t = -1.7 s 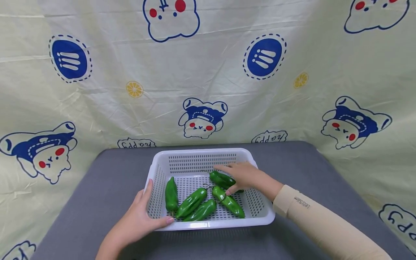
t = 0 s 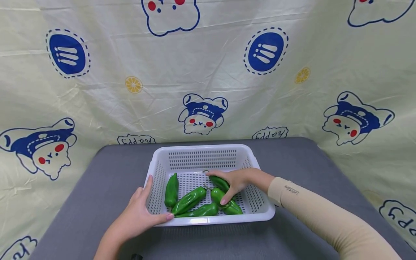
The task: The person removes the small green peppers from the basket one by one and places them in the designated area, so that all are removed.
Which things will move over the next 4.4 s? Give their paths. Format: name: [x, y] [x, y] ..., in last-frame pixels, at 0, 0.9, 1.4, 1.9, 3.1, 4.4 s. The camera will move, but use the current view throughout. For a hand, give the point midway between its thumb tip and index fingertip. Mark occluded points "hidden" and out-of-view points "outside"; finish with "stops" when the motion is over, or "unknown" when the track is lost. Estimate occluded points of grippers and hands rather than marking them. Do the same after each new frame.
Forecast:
small green pepper: [221, 183] [225, 168] [238, 162] [261, 158] [279, 182] [279, 183]
right hand: [220, 185] [225, 170] [237, 164] [260, 158] [278, 181] [225, 156]

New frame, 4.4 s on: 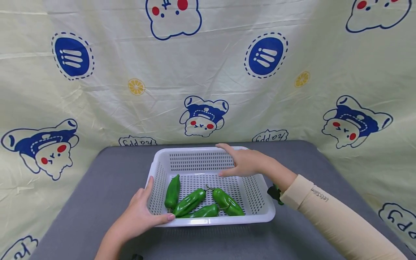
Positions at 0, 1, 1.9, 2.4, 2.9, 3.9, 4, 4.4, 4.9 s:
small green pepper: [228, 202] [228, 202] [229, 206] [227, 205] [226, 200] [232, 183] [233, 180] [250, 175] [284, 174]
right hand: [225, 158] [203, 191] [217, 202] [219, 202] [222, 196] [228, 179] [229, 177] [246, 170] [278, 166]

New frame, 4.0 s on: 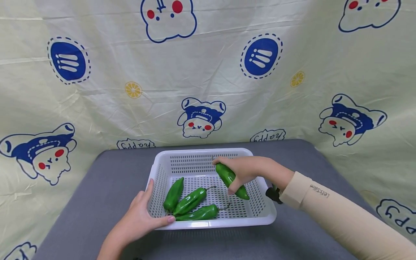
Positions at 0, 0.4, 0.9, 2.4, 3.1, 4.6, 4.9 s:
small green pepper: [231, 181] [248, 176] [281, 174] [272, 191] stops
small green pepper: [191, 201] [191, 201] [191, 201] [191, 201] [191, 201] [191, 201] [184, 207]
right hand: [227, 177] [244, 170] [276, 165] [266, 159] [222, 154] [180, 193] [184, 199]

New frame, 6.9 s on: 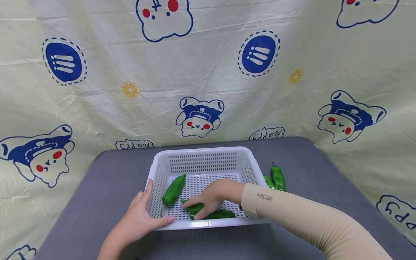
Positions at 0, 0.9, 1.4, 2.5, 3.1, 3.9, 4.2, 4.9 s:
small green pepper: [197, 207] [205, 188] [230, 170] [279, 177] [270, 183] stops
right hand: [195, 213] [202, 192] [227, 171] [274, 174] [267, 179] [267, 159] [250, 147] [206, 181]

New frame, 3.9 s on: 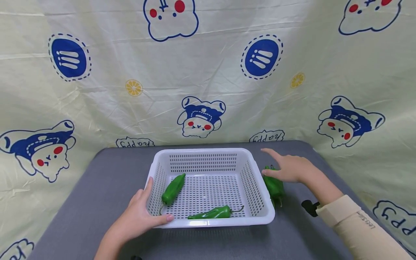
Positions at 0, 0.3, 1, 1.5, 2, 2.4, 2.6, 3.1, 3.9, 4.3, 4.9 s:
small green pepper: [173, 189] [173, 189] [173, 189] [173, 189] [173, 189] [173, 189] [173, 189] [172, 189] [169, 187] [171, 186] [179, 173]
right hand: [267, 161] [250, 148] [206, 181] [197, 202] [190, 206] [182, 189] [180, 186] [175, 185] [173, 188] [175, 188] [182, 176]

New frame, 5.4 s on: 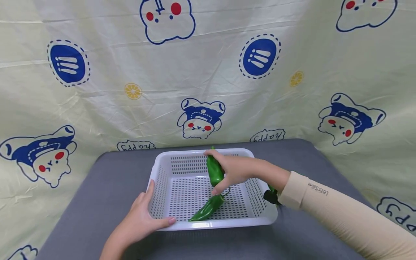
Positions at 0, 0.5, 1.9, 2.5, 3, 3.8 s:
small green pepper: [215, 170] [263, 165] [286, 209] [286, 209] [286, 209] hidden
right hand: [215, 171] [261, 164] [276, 171] [243, 158] [224, 169] [215, 193]

